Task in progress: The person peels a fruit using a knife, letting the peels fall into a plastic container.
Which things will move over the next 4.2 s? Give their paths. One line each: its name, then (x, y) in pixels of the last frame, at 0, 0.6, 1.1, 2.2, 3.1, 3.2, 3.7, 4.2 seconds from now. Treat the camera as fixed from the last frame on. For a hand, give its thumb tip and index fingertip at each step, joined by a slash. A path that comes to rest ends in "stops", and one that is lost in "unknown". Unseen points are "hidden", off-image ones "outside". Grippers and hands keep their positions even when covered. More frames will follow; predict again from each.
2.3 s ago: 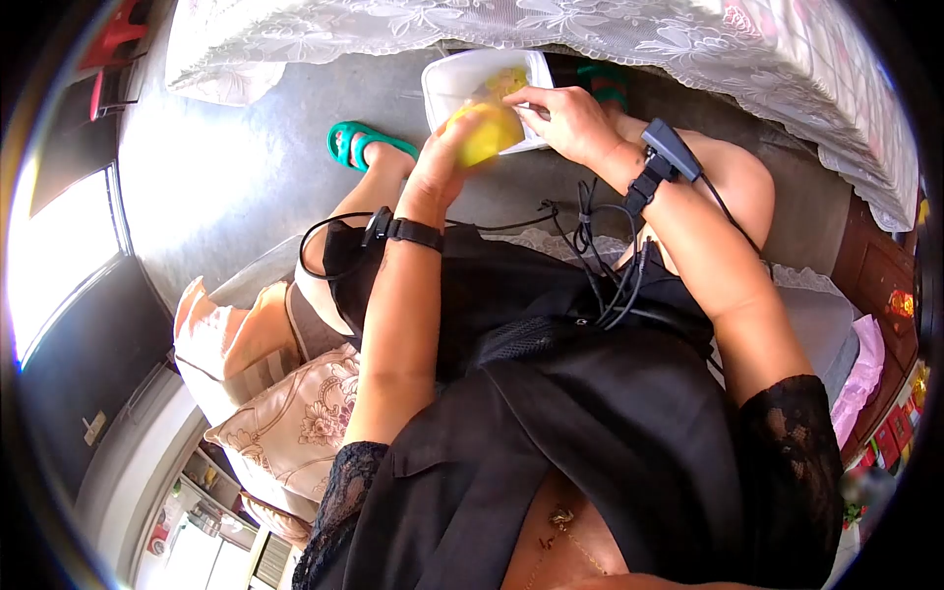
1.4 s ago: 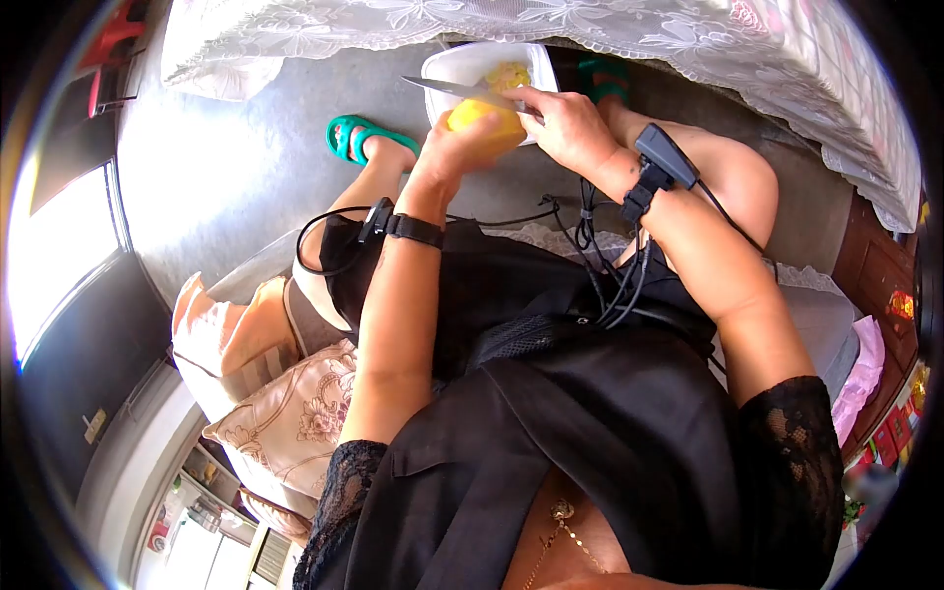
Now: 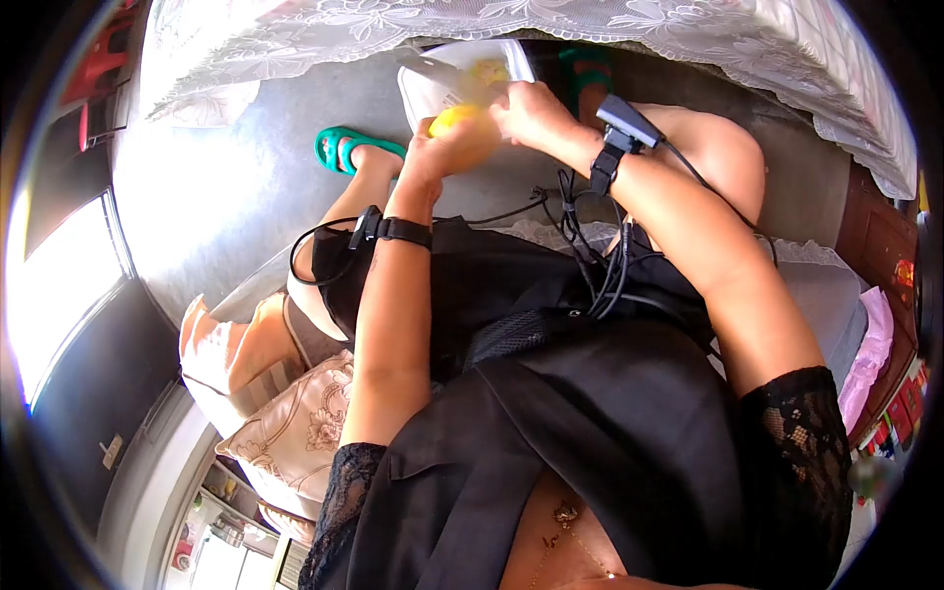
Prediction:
steel kitchen knife: (472, 88) (460, 119) (470, 106) (463, 93) (455, 110) (478, 93) (446, 128) (452, 119)
left hand: (469, 119)/(456, 114) (463, 121)/(467, 101) (459, 120)/(463, 110) (442, 104)/(447, 89) (464, 130)/(450, 103) (470, 136)/(453, 103) (456, 123)/(438, 102) (458, 128)/(447, 111)
right hand: (495, 108)/(499, 107) (504, 118)/(485, 96) (503, 107)/(489, 96) (495, 101)/(484, 84) (497, 115)/(481, 92) (504, 105)/(493, 88) (492, 133)/(472, 106) (496, 123)/(477, 98)

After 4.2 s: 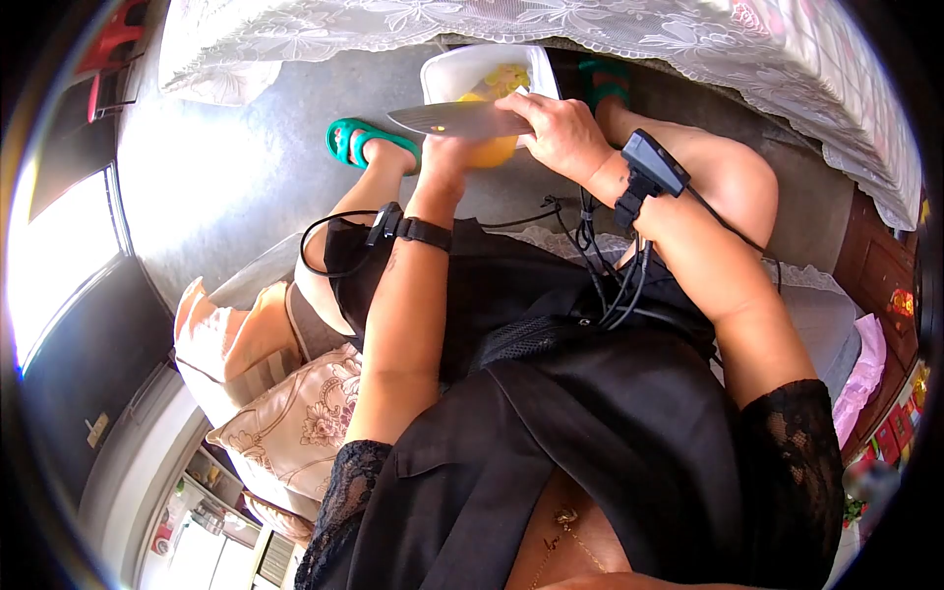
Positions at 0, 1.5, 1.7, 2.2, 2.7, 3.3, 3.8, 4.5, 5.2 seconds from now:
steel kitchen knife: (478, 119) (482, 114) (479, 122) (489, 113) (492, 108) (505, 90) (484, 116) (482, 109) (486, 118)
left hand: (481, 129)/(470, 111) (477, 123)/(464, 106) (481, 119)/(476, 109) (478, 130)/(459, 109) (479, 135)/(454, 123) (488, 131)/(462, 118) (486, 123)/(477, 108) (484, 116)/(482, 98) (485, 130)/(477, 110)
right hand: (521, 128)/(505, 101) (521, 125)/(510, 102) (519, 135)/(509, 107) (529, 126)/(514, 103) (522, 122)/(513, 107) (532, 112)/(533, 102) (521, 124)/(511, 103) (525, 123)/(512, 95) (532, 123)/(514, 100)

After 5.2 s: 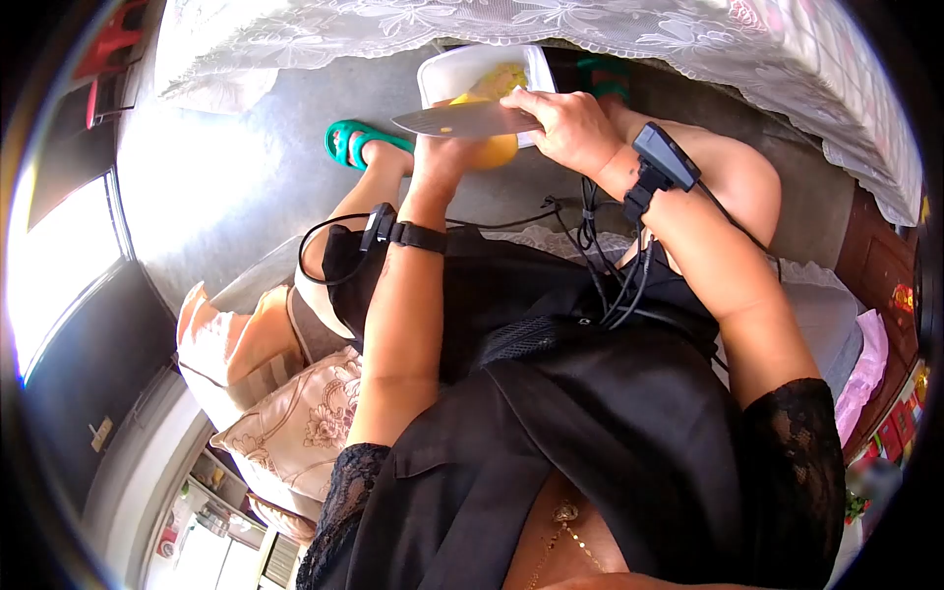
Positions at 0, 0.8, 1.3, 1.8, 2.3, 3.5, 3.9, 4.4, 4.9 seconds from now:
yellow fruit: (481, 136) (494, 133) (489, 114) (491, 118) (489, 123) (486, 134) (487, 127) stops
steel kitchen knife: (482, 119) (511, 88) (506, 68) (515, 55) (505, 72) (488, 112) (510, 89) (504, 67) (502, 67)
left hand: (482, 132)/(473, 111) (493, 134)/(475, 111) (453, 99)/(478, 87) (454, 93)/(496, 83) (468, 100)/(492, 91) (480, 111)/(480, 100) (498, 113)/(484, 100) (473, 105)/(493, 99) (458, 97)/(488, 99)
right hand: (529, 124)/(510, 101) (539, 107)/(542, 99) (529, 94)/(524, 81) (527, 86)/(530, 70) (535, 93)/(525, 71) (531, 124)/(515, 101) (530, 103)/(530, 92) (524, 90)/(521, 82) (525, 89)/(523, 80)

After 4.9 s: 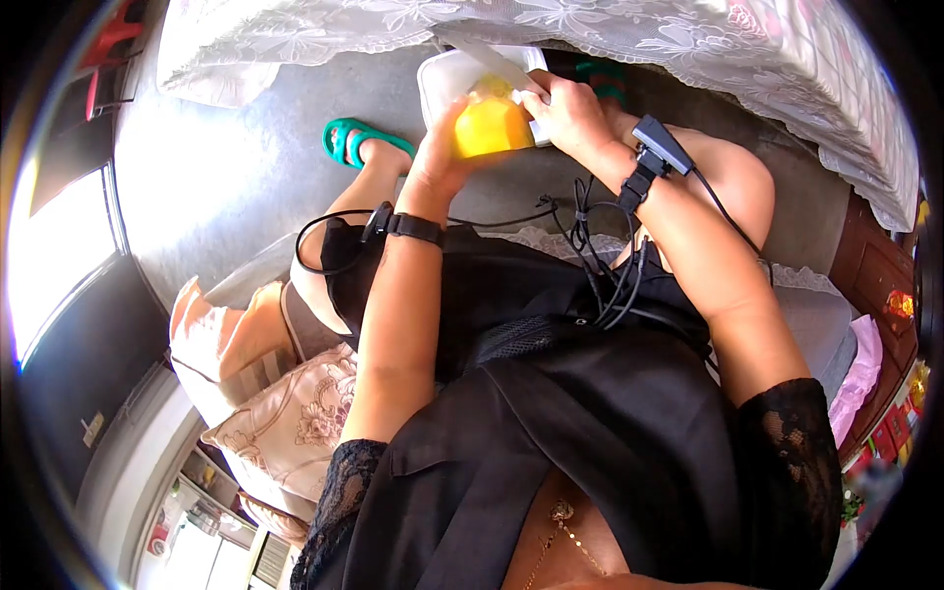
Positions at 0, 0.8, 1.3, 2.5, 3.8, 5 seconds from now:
yellow fruit: (491, 125) (478, 125) (489, 127) (481, 124) (485, 126) (474, 113)
steel kitchen knife: (503, 68) (480, 126) (505, 96) (492, 109) (494, 93) (499, 77)
left hand: (459, 95)/(488, 99) (475, 111)/(483, 100) (480, 109)/(495, 101) (473, 117)/(487, 106) (485, 112)/(495, 107) (460, 99)/(478, 93)
right hand: (525, 90)/(522, 80) (524, 123)/(508, 101) (524, 104)/(513, 88) (530, 117)/(516, 99) (515, 109)/(506, 96) (522, 97)/(515, 85)

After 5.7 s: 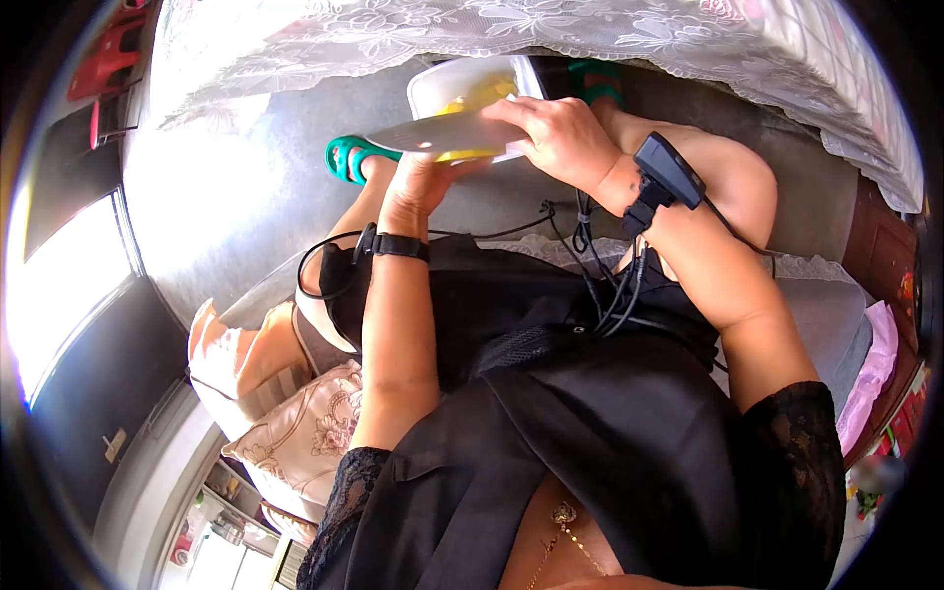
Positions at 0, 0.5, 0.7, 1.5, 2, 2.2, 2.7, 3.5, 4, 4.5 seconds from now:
yellow fruit: (465, 133) (471, 141) (472, 138) (453, 148) (412, 136) (408, 140) (425, 142) (432, 139) (453, 142) (443, 132)
steel kitchen knife: (463, 134) (475, 107) (480, 93) (478, 69) (463, 123) (434, 128) (473, 123) (467, 113) (482, 94) (468, 98)
left hand: (447, 129)/(469, 113) (473, 131)/(477, 126) (466, 131)/(476, 123) (456, 178)/(459, 120) (389, 129)/(413, 96) (373, 128)/(408, 96) (404, 135)/(427, 109) (412, 130)/(432, 112) (451, 146)/(431, 109) (429, 136)/(430, 109)
right hand: (513, 139)/(493, 111) (501, 125)/(502, 119) (506, 115)/(510, 110) (504, 114)/(497, 95) (484, 131)/(472, 111) (492, 146)/(470, 116) (497, 132)/(487, 118) (493, 131)/(496, 127) (512, 123)/(517, 128) (503, 118)/(496, 100)

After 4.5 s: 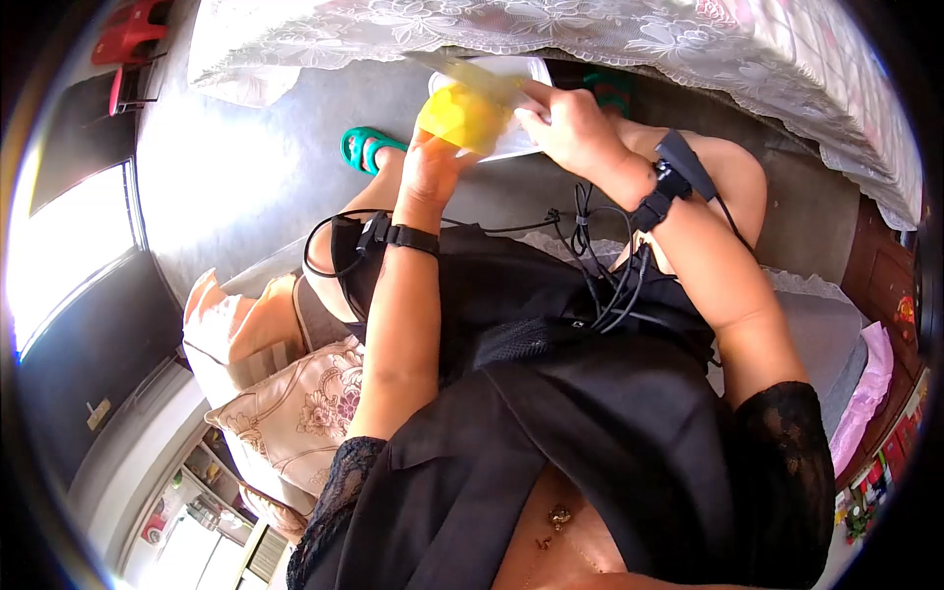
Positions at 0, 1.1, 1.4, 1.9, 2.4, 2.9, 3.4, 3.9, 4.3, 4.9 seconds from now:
right hand: (520, 104)/(515, 89) (512, 103)/(514, 105) (512, 100)/(506, 87) (515, 91)/(514, 83) (510, 106)/(512, 103) (503, 107)/(510, 107) (509, 103)/(508, 87) (512, 107)/(515, 105) (512, 115)/(522, 117) (520, 111)/(526, 118)

